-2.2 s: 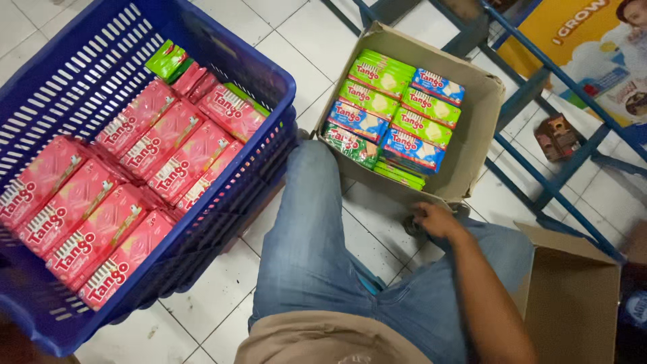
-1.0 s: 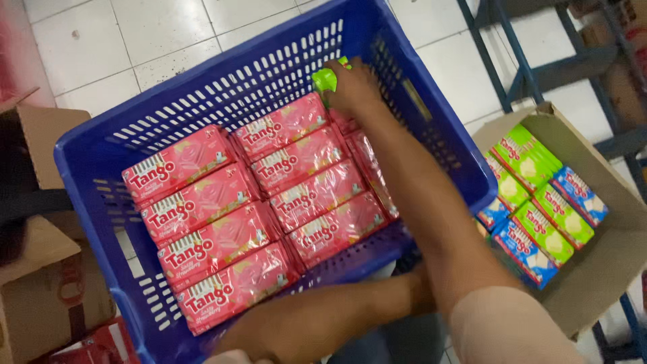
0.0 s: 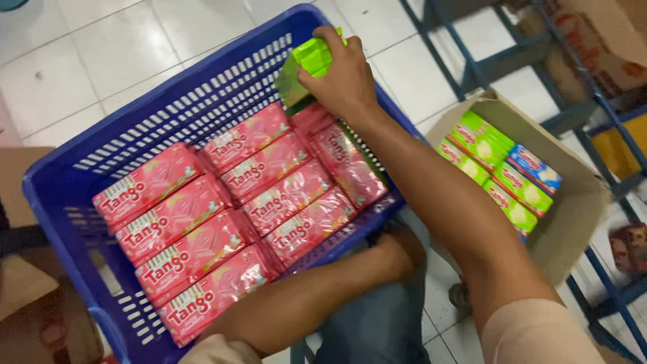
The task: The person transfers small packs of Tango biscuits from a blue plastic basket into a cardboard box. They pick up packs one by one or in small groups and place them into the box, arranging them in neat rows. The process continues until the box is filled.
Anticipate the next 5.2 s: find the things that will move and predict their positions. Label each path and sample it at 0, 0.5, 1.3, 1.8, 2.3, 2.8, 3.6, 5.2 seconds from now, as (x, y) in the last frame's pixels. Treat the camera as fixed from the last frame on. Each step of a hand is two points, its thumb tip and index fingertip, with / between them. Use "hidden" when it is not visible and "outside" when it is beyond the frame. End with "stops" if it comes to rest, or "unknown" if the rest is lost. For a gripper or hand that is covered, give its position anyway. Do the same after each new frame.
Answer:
bunch of light green Tango packs: (308, 67) (491, 121) (609, 259) (522, 243) (491, 249) (495, 247) (493, 246) (485, 252)
left hand: (415, 268)/(411, 265) (449, 253)/(438, 223) (602, 264)/(612, 230) (569, 217)/(562, 189) (531, 206)/(534, 193) (525, 204)/(532, 196) (523, 206)/(531, 202) (550, 208)/(544, 212)
right hand: (303, 77)/(316, 42) (593, 143)/(575, 139) (645, 283)/outside (535, 271)/(540, 244) (489, 265)/(494, 245) (491, 258)/(495, 241) (487, 260)/(497, 243) (504, 273)/(502, 268)

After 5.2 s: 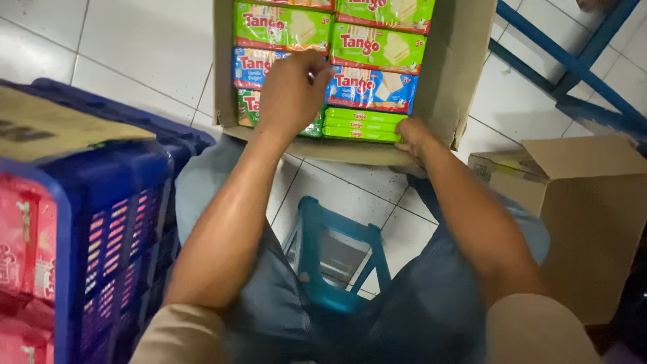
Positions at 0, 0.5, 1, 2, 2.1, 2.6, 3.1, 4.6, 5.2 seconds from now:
dark green Tango pack: outside outside outside outside outside outside outside (384, 115) (366, 121)
right hand: (397, 135)/(396, 127) (399, 143)/(416, 117) (296, 248)/(270, 214) outside outside outside outside (415, 114)/(432, 104) (402, 134)/(403, 132)

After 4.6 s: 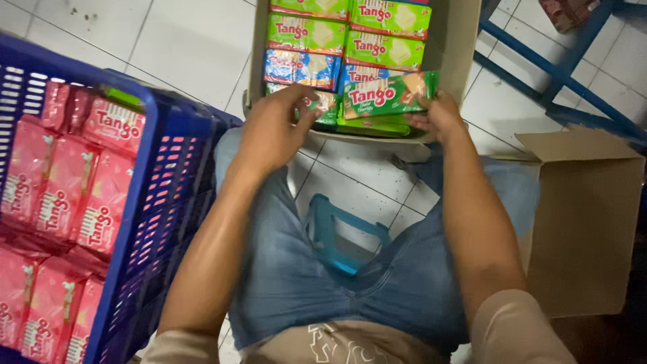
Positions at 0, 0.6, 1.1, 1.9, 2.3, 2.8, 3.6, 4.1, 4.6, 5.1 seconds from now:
dark green Tango pack: (389, 94) (373, 113) (378, 109) (384, 111) (361, 87) (306, 102) (275, 104) stops
light green Tango pack: (123, 97) (123, 97) (123, 97) (123, 97) (123, 97) (123, 97) (123, 97) (148, 122) (143, 126) (137, 130)
left hand: (313, 119)/(315, 104) (299, 101)/(304, 91) (340, 165)/(334, 162) (357, 144)/(344, 147) (351, 158)/(342, 160) (351, 146)/(347, 152) (155, 172)/(155, 175) (28, 201)/(30, 199) (43, 197)/(45, 195) (51, 202)/(48, 192)
right hand: (415, 101)/(430, 96) (405, 126)/(406, 126) (400, 115)/(410, 110) (399, 115)/(414, 109) (382, 84)/(387, 85) (332, 112)/(344, 96) (306, 88)/(308, 68) (72, 119)/(79, 112) (112, 120)/(105, 102) (46, 102)/(24, 77)

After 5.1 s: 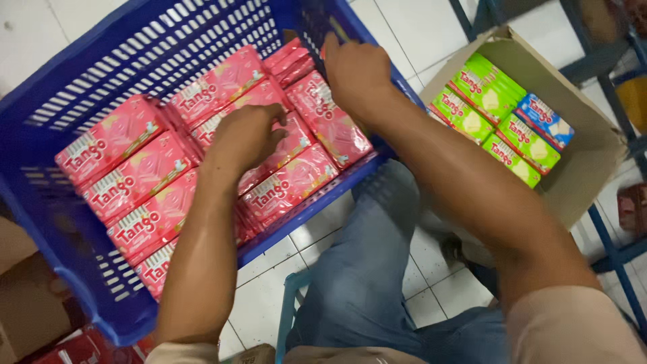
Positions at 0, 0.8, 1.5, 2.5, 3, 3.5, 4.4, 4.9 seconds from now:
light green Tango pack: (361, 121) (528, 132) (458, 147) stops
light green Tango pack: hidden hidden hidden (375, 114) (375, 114) (370, 120) (375, 115) (386, 85)
left hand: (283, 138)/(281, 128) (435, 159)/(420, 161) (429, 131)/(428, 126) (444, 168)/(444, 161) (350, 94)/(322, 98) (352, 100)/(354, 91) (353, 104)/(351, 88) (362, 130)/(355, 109)
right hand: (336, 68)/(335, 42) (559, 169)/(571, 164) (484, 168)/(511, 163) (456, 156)/(460, 142) (429, 114)/(408, 108) (437, 94)/(412, 90) (440, 93)/(412, 90) (450, 94)/(416, 88)

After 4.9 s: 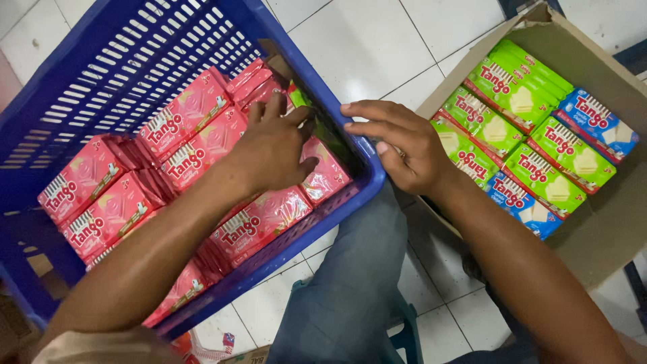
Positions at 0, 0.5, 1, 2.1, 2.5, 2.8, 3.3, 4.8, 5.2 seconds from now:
light green Tango pack: (318, 123) (287, 141) (307, 152) (602, 260) (535, 143) (504, 123) (500, 119) (472, 136) (472, 136)
left hand: (312, 166)/(309, 138) (281, 192)/(280, 170) (294, 142)/(301, 142) (531, 225)/(521, 181) (466, 134)/(480, 102) (445, 133)/(436, 113) (441, 141)/(428, 117) (182, 208)/(185, 194) (210, 214)/(214, 198)
right hand: (382, 147)/(346, 133) (376, 151)/(342, 135) (377, 157)/(339, 140) (630, 262)/(635, 238) (561, 161)/(570, 157) (529, 140)/(534, 143) (504, 149)/(543, 136) (256, 209)/(246, 190) (267, 169)/(284, 161)

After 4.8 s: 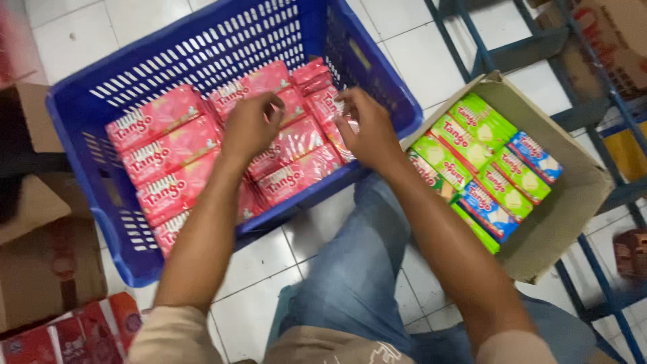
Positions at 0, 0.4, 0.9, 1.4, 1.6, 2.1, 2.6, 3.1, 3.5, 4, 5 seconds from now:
pink strawberry Tango packs: (205, 219) (205, 219) (205, 219) (204, 219) (206, 218) (199, 213) (272, 141) (532, 171) (593, 183) (593, 212) (480, 215)
left hand: (280, 119)/(282, 111) (280, 144)/(282, 136) (242, 131)/(248, 125) (142, 146)/(137, 135) (154, 147)/(150, 138) (140, 148)/(136, 138) (110, 129)/(136, 117) (478, 173)/(472, 144) (539, 169)/(529, 157) (545, 190)/(540, 190) (468, 200)/(470, 189)
right hand: (337, 125)/(338, 105) (321, 127)/(333, 124) (313, 116)/(330, 101) (221, 206)/(261, 198) (228, 205)/(252, 206) (211, 204)/(239, 181) (324, 143)/(329, 121) (576, 209)/(580, 191) (625, 211)/(630, 205) (622, 248)/(626, 240) (498, 235)/(500, 236)

